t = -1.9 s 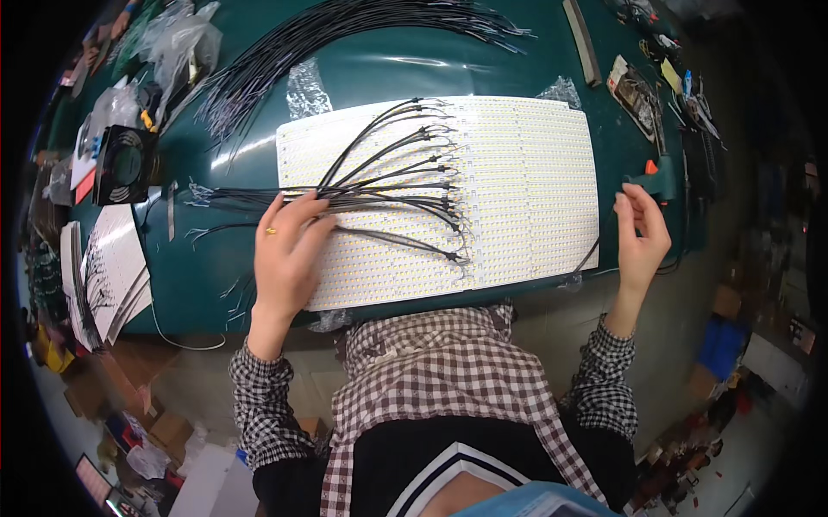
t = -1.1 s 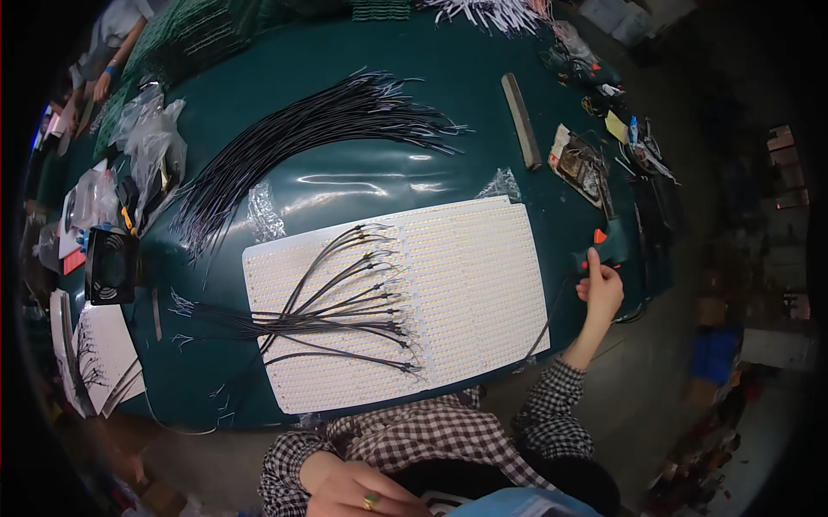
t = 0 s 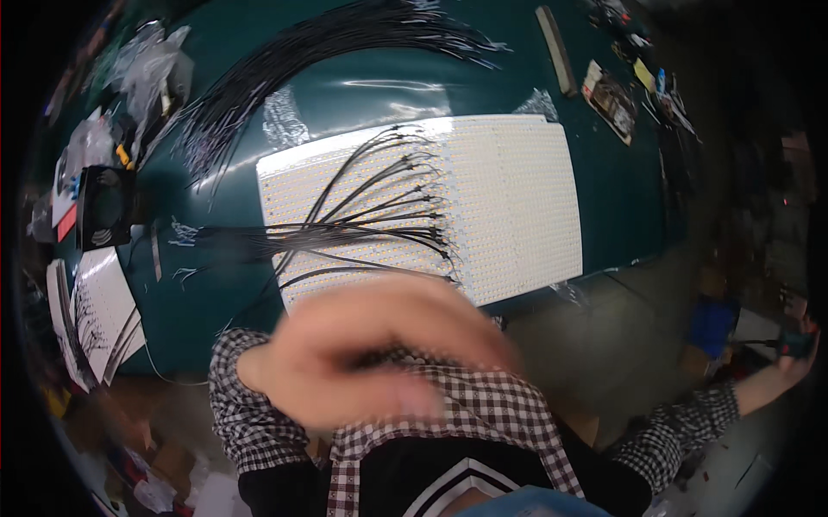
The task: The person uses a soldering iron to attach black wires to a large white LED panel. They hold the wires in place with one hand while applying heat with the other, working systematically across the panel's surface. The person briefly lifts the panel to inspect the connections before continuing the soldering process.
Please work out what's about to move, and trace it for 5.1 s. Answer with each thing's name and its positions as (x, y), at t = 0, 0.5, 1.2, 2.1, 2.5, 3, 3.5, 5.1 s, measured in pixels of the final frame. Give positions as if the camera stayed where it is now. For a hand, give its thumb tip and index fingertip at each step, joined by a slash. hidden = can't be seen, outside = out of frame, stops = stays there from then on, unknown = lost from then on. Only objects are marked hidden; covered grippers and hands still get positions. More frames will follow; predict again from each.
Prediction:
green soldering gun: (794, 344) (757, 310) (595, 222) (579, 219) (580, 219) (572, 218) (566, 222) (543, 250)
left hand: (414, 391)/(477, 347) (372, 178)/(375, 163) (405, 184)/(405, 169) (407, 191)/(414, 177) (402, 200)/(409, 183) (408, 185)/(403, 179) (412, 185)/(404, 182) (410, 193)/(409, 187)

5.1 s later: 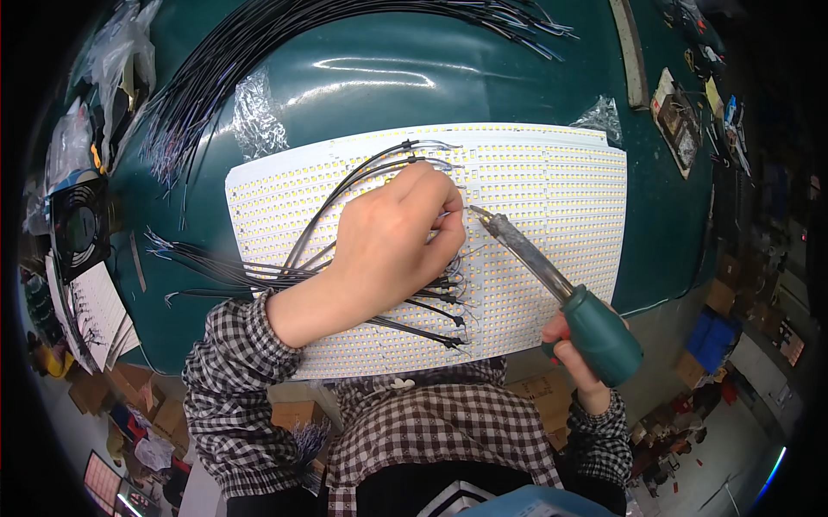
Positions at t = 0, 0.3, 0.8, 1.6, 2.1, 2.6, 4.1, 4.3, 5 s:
green soldering gun: (582, 308) (580, 308) (579, 309) (593, 308) (608, 298) (612, 304) (603, 315) (601, 316) (584, 322)
black two-core cable: (433, 217) (434, 218) (434, 219) (436, 218) (418, 208) hidden hidden hidden hidden
black two-core cable: hidden hidden hidden hidden hidden (424, 218) (430, 233) stops
left hand: (446, 212)/(445, 210) (453, 216)/(448, 210) (447, 214)/(445, 211) (445, 213)/(445, 211) (431, 270)/(423, 256) (414, 229)/(423, 215) (454, 229)/(449, 224) (450, 231)/(447, 232) (449, 230)/(446, 231)
right hand: (542, 344)/(551, 325) (541, 344)/(552, 323) (539, 343)/(551, 324) (549, 347)/(558, 322) (578, 340)/(575, 290) (582, 346)/(578, 296) (570, 356)/(571, 308) (563, 357)/(572, 309) (543, 361)/(550, 335)

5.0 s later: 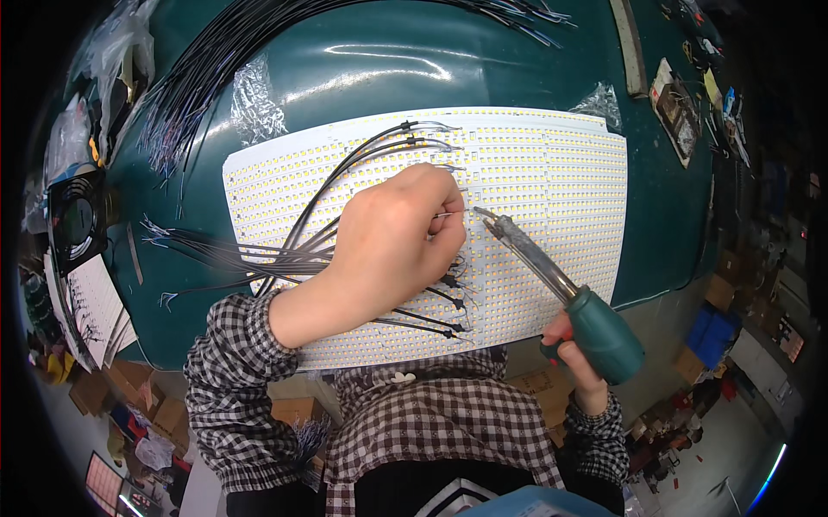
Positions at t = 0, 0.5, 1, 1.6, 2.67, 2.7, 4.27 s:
green soldering gun: (586, 308) (580, 308) (578, 309) (592, 308) (615, 307) (615, 307) (590, 322)
left hand: (448, 213)/(446, 213) (448, 214)/(446, 214) (448, 215)/(446, 215) (448, 216)/(445, 214) (450, 242)/(449, 231) (451, 241)/(448, 231) (449, 229)/(445, 228)
right hand: (546, 348)/(552, 321) (542, 346)/(551, 324) (540, 345)/(549, 324) (549, 349)/(557, 320) (583, 350)/(579, 298) (584, 350)/(578, 300) (548, 359)/(553, 329)

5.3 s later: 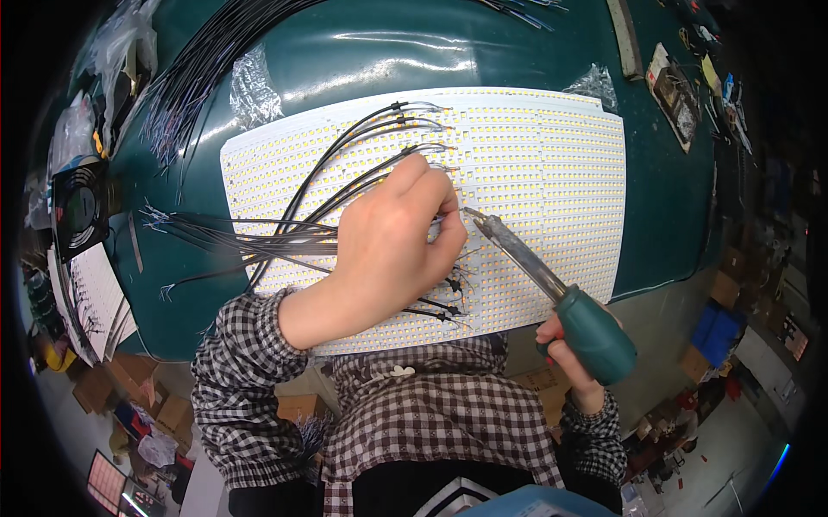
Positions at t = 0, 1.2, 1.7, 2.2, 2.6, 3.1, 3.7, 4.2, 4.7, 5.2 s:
green soldering gun: (576, 306) (590, 305) (603, 300) (604, 301) (602, 300) (594, 307) (584, 313) (577, 313) (573, 313) (581, 314)
black two-core cable: hidden hidden (412, 235) (417, 230) (420, 227) (424, 223) (427, 226) stops
right hand: (535, 344)/(545, 324) (548, 344)/(556, 316) (559, 337)/(571, 297) (573, 340)/(570, 289) (572, 341)/(567, 289) (559, 344)/(568, 302) (544, 349)/(550, 324) stops

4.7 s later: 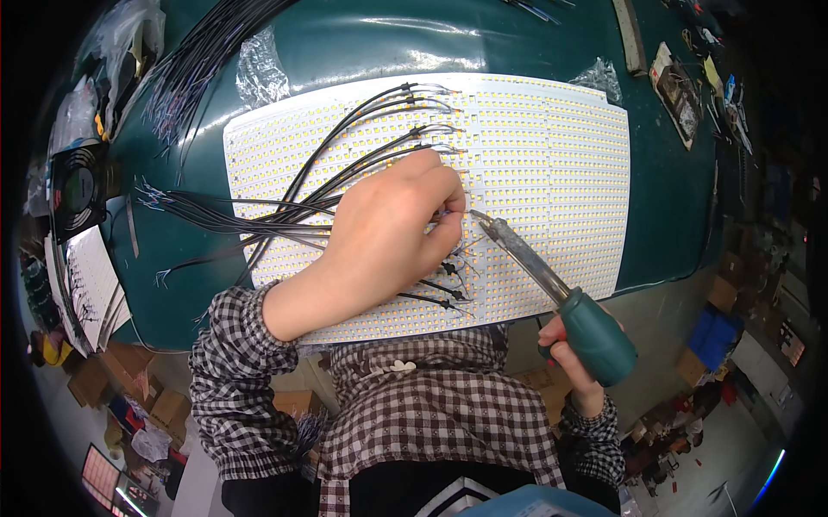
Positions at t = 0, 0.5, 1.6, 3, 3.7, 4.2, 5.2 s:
green soldering gun: (577, 309) (585, 310) (604, 304) (605, 310) (589, 315) (578, 315) (569, 313)
black two-core cable: (435, 217) (436, 217) (419, 200) stops
black two-core cable: hidden hidden (423, 239) (415, 217) (328, 244) stops
left hand: (449, 217)/(447, 212) (447, 213)/(448, 210) (425, 255)/(427, 236) (441, 219)/(436, 216) (445, 220)/(444, 217) (445, 222)/(446, 219) unknown
right hand: (541, 345)/(548, 324) (546, 347)/(552, 325) (576, 342)/(572, 291) (570, 352)/(577, 300) (551, 350)/(555, 326) (538, 350)/(547, 336) (533, 346)/(542, 330)

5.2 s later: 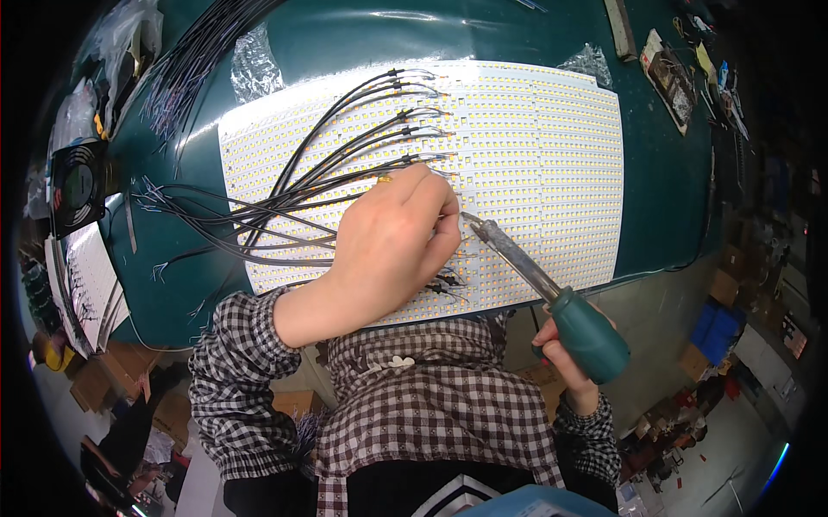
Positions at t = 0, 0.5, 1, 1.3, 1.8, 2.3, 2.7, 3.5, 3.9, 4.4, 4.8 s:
green soldering gun: (571, 308) (578, 305) (593, 300) (595, 302) (591, 306) (574, 315) (569, 316) (575, 311) (594, 301) (599, 305) (602, 313)
black two-core cable: (321, 240) (319, 240) (396, 204) stops
black two-core cable: hidden hidden (421, 255) (309, 250) (426, 237) (430, 234) (432, 234) (432, 233) (416, 234) stops
right hand: (534, 342)/(544, 326) (541, 342)/(549, 327) (554, 334)/(562, 306) (556, 335)/(565, 312) (554, 339)/(561, 313) (534, 352)/(543, 338) (531, 350)/(542, 337) (539, 349)/(546, 331) (561, 341)/(564, 302) (567, 346)/(571, 299) (574, 351)/(570, 300)

